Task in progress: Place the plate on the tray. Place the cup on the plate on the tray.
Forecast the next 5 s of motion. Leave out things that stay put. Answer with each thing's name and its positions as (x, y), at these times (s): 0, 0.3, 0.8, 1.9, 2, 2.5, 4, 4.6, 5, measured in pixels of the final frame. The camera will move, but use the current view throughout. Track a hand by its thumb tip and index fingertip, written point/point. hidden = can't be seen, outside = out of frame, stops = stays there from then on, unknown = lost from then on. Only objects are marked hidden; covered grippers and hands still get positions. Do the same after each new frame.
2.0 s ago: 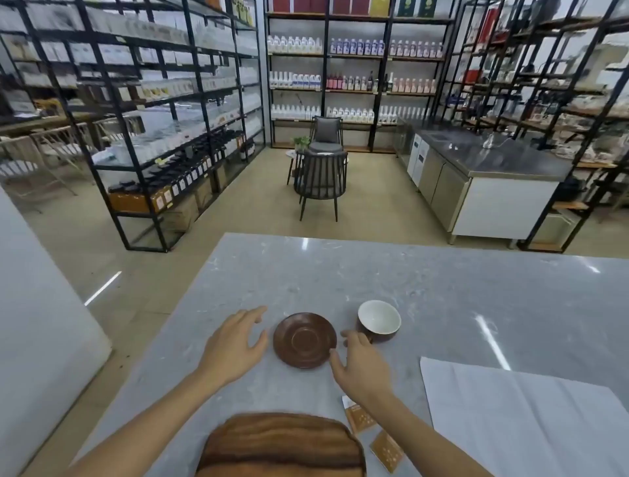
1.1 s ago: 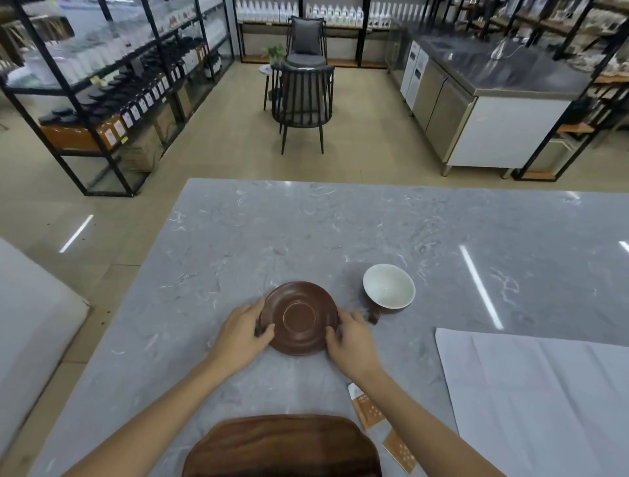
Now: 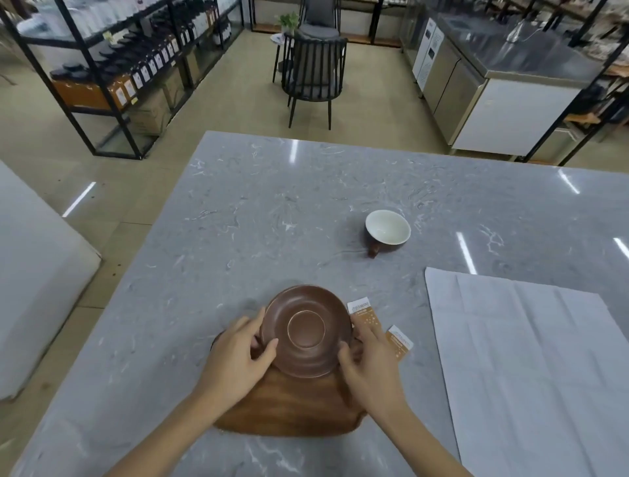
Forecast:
brown saucer: (306, 330) (300, 355) (301, 364) (297, 375) stops
brown cup with white inside: (387, 231) (387, 231) (387, 231) (387, 231) (387, 231) (387, 231) (390, 230) (384, 236) (368, 253)
left hand: (277, 340)/(265, 300) (270, 363)/(261, 321) (268, 374)/(260, 333) (282, 363)/(280, 330) (290, 341)/(289, 313) (353, 246)/(350, 222) (376, 246)/(376, 214) (371, 258)/(375, 220) (358, 281)/(355, 231)
right hand: (343, 342)/(344, 311) (335, 372)/(338, 336) (334, 384)/(341, 347) (345, 375)/(342, 355) (357, 354)/(355, 337) (402, 263)/(416, 249) (381, 253)/(381, 263) (383, 267)/(383, 272) (370, 295)/(374, 299)

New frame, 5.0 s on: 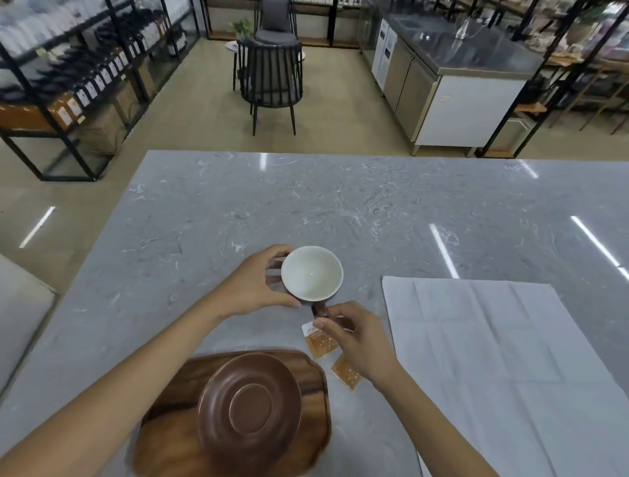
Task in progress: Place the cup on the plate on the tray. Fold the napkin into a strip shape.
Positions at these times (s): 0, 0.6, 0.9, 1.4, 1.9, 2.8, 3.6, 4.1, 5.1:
brown cup with white inside: (312, 274) (255, 370) (246, 400) (241, 413) (241, 411) (249, 405) stops
white cloth napkin: (496, 374) (496, 374) (496, 374) (496, 374) (496, 374) (496, 374) (496, 374) (496, 374) (461, 355)
left hand: (302, 307)/(299, 251) (241, 412)/(247, 330) (229, 446)/(237, 361) (223, 457)/(233, 374) (219, 449)/(229, 366) (218, 458)/(208, 370) (230, 455)/(215, 373) (286, 449)/(304, 408) outside
right hand: (316, 319)/(321, 324) (256, 434)/(263, 442) (243, 469)/(255, 474) outside (243, 476)/(247, 467) (285, 435)/(295, 389) (281, 439)/(276, 376) (348, 463)/(345, 424) outside

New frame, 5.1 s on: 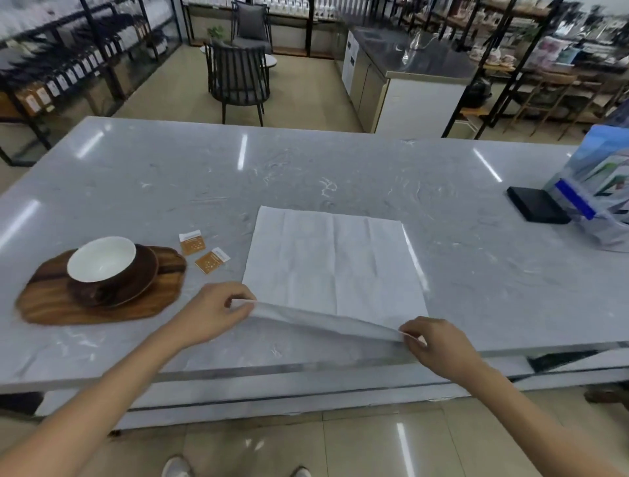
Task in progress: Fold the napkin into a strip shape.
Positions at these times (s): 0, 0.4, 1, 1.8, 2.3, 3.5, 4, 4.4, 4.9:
white cloth napkin: (332, 277) (343, 240) (332, 202) (342, 210) (323, 306) (313, 309) (314, 312) (311, 323) (306, 286)
left hand: (252, 305)/(256, 309) (228, 210)/(233, 207) (157, 60)/(152, 50) (160, 148)/(163, 141) (193, 265)/(200, 265) (269, 335)/(270, 325) (389, 314)/(420, 327) (389, 287)/(395, 285) (319, 203)/(319, 203)
right hand: (408, 336)/(402, 338) (453, 231)/(457, 235) (517, 98)/(505, 105) (506, 179)/(490, 188) (444, 264)/(433, 273) (397, 341)/(416, 329) (407, 346)/(433, 334) (419, 323)/(437, 304) (377, 211)/(382, 200)

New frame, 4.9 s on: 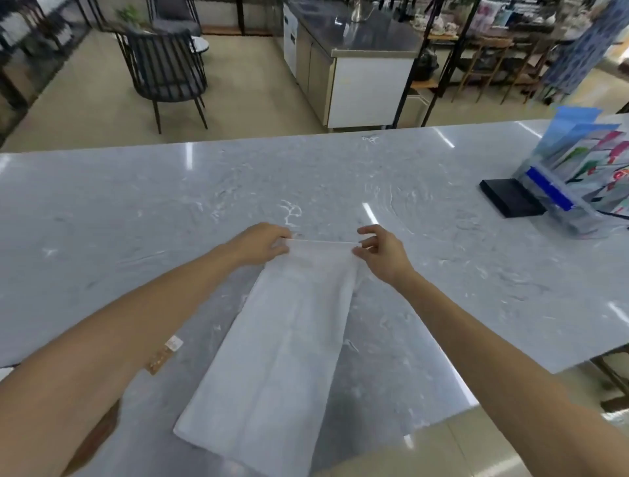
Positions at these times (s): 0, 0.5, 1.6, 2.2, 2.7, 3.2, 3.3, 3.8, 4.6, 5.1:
white cloth napkin: (285, 349) (280, 338) (275, 383) (275, 379) (275, 376) (276, 338) (274, 334) (275, 352) (280, 352) (275, 358)
left hand: (286, 248)/(285, 246) (242, 240)/(240, 248) (215, 452)/(223, 442) (256, 353)/(254, 314) (244, 327)/(249, 313) (232, 296)/(242, 288) (227, 299)/(239, 291) (217, 392)/(227, 380) (244, 362)/(242, 321) (309, 338)/(331, 312)
right hand: (356, 249)/(359, 234) (337, 242)/(336, 235) (328, 456)/(326, 449) (315, 355)/(328, 321) (324, 334)/(324, 312) (330, 295)/(327, 287) (332, 294)/(325, 289) (339, 377)/(331, 371) (321, 348)/(333, 315) (324, 368)/(339, 357)

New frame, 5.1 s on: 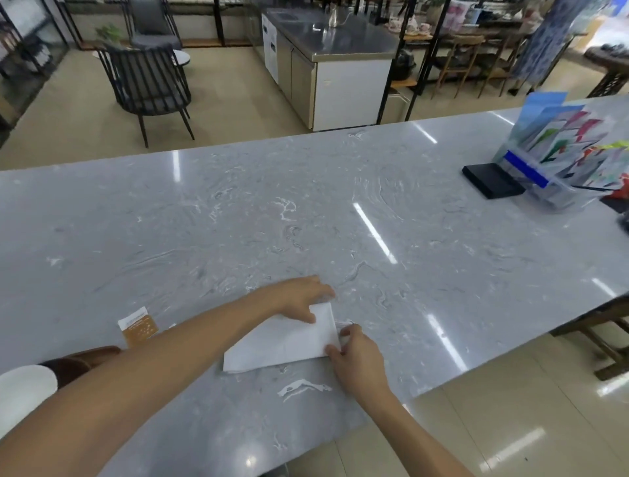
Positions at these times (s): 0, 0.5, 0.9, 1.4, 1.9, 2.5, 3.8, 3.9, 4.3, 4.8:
white cloth napkin: (282, 341) (281, 327) (273, 294) (259, 230) (275, 332) (277, 349) (281, 356) (279, 356) (281, 357) (282, 371)
left hand: (313, 320)/(331, 295) (325, 299)/(326, 296) (276, 248)/(282, 243) (246, 216)/(250, 214) (250, 273)/(253, 270) (261, 337)/(268, 319) (273, 361)/(269, 320) (266, 355)/(266, 314) (263, 363)/(262, 333) (251, 372)/(270, 358)
right hand: (330, 346)/(342, 336) (326, 328)/(329, 324) (305, 258)/(306, 259) (281, 218)/(279, 219) (283, 270)/(281, 265) (299, 320)/(297, 314) (290, 358)/(294, 318) (294, 354)/(295, 315) (300, 360)/(298, 329) (312, 358)/(296, 353)

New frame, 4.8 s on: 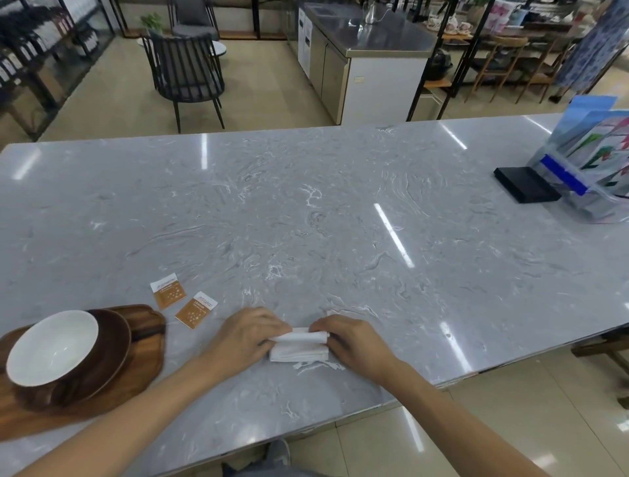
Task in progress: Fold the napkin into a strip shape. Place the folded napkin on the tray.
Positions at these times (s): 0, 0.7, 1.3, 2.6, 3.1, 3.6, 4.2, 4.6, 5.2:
white cloth napkin: (299, 345) (307, 357) (298, 356) (310, 361) (275, 387) (75, 438) outside outside outside
left hand: (270, 343)/(289, 331) (291, 368)/(294, 349) (287, 371)/(292, 343) (296, 377)/(292, 360) (283, 417)/(273, 348) (92, 441)/(55, 385) outside outside outside/(13, 350)
right hand: (329, 337)/(314, 330) (321, 373)/(312, 345) (310, 364)/(307, 340) (329, 370)/(330, 349) (281, 358)/(289, 336) (70, 447)/(89, 380) outside outside outside

